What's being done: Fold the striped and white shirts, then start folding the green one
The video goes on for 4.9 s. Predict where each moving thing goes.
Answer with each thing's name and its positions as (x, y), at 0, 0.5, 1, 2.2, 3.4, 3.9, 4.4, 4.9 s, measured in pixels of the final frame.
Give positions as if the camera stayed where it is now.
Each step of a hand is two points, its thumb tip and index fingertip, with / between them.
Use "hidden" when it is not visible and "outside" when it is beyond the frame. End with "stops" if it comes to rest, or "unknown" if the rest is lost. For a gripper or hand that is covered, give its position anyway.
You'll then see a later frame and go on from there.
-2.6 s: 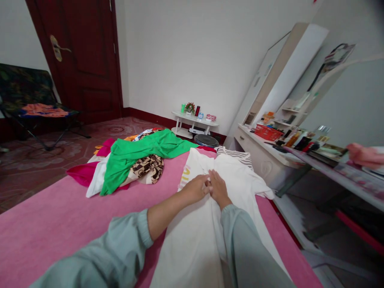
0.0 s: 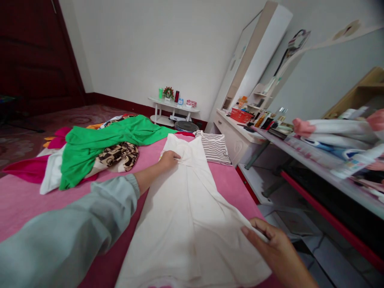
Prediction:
white T-shirt with yellow and pink lettering: (183, 200) (179, 196) (177, 187) (182, 177) (179, 171) (177, 179) stops
left hand: (176, 161)/(181, 158) (181, 132)/(187, 129) (171, 145)/(171, 147) (168, 146)/(167, 140) (183, 149)/(187, 140) (174, 150)/(172, 151) (176, 153)/(176, 151) (172, 155)/(172, 153)
right hand: (241, 228)/(249, 242) (201, 233)/(202, 243) (172, 243)/(170, 244) (191, 141)/(192, 136) unknown

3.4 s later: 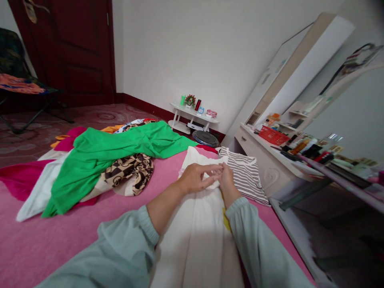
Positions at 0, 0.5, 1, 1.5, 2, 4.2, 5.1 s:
white T-shirt with yellow and pink lettering: (203, 210) (195, 214) (196, 215) (196, 214) (199, 216) outside (197, 213)
left hand: (212, 176)/(217, 165) (195, 172)/(193, 171) (199, 177)/(197, 173) (192, 178)/(193, 175) (203, 180)/(201, 177) unknown

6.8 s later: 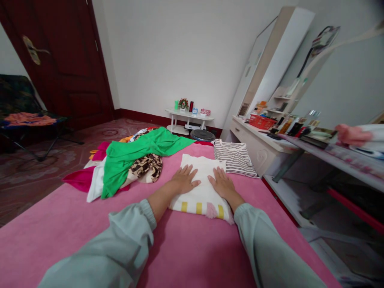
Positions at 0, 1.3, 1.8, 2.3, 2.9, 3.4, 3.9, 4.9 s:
white T-shirt with yellow and pink lettering: (202, 189) (198, 182) (185, 164) (197, 204) (198, 203) (198, 200) (198, 201) (199, 204)
left hand: (201, 181)/(196, 170) (183, 187)/(176, 179) (178, 169)/(181, 167) (239, 265)/(232, 243) (178, 175)/(179, 173) (184, 162)/(181, 158) (187, 162)/(185, 161) (183, 170)/(186, 165)
right hand: (209, 176)/(214, 169) (177, 167)/(183, 165) (196, 137)/(193, 140) unknown

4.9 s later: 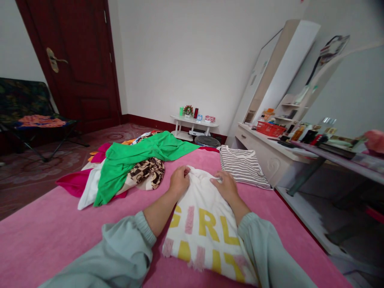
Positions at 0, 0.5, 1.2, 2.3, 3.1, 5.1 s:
white T-shirt with yellow and pink lettering: (204, 218) (204, 220) (210, 219) (210, 215) (209, 218) (248, 148)
left hand: (187, 176)/(190, 171) (196, 176)/(200, 175) (212, 194)/(206, 177) (199, 205)/(192, 183) (192, 211)/(175, 204) (200, 184)/(201, 176)
right hand: (212, 179)/(213, 177) (222, 175)/(223, 172) (235, 182)/(237, 184) (219, 204)/(224, 190) (234, 211)/(240, 215) (249, 148)/(250, 143)

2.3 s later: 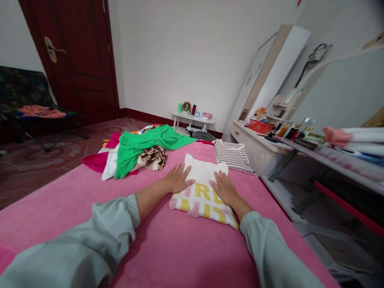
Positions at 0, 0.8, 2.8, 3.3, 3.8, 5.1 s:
white T-shirt with yellow and pink lettering: (204, 189) (203, 189) (238, 141) (233, 153) (234, 154) hidden
left hand: (196, 181)/(190, 167) (190, 183)/(177, 180) (197, 168)/(197, 162) stops
right hand: (211, 182)/(216, 173) (222, 186)/(227, 189) (238, 140)/(239, 137) (240, 143)/(238, 146) (247, 153)/(246, 145) unknown

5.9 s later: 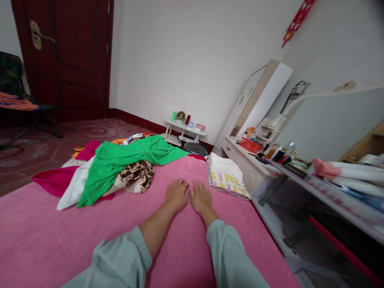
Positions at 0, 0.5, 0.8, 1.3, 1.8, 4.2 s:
green shirt: (126, 156) (126, 156) (126, 156) (126, 156) (136, 154) (190, 188)
left hand: (188, 190)/(190, 186) (189, 205)/(188, 193) (190, 206)/(187, 193) (178, 198)/(179, 190) (114, 166)/(100, 153) (166, 176)/(163, 174)
right hand: (190, 189)/(194, 182) (193, 199)/(195, 191) (196, 199)/(193, 194) (195, 199)/(192, 195) (194, 199)/(192, 194) (232, 197)/(232, 198)

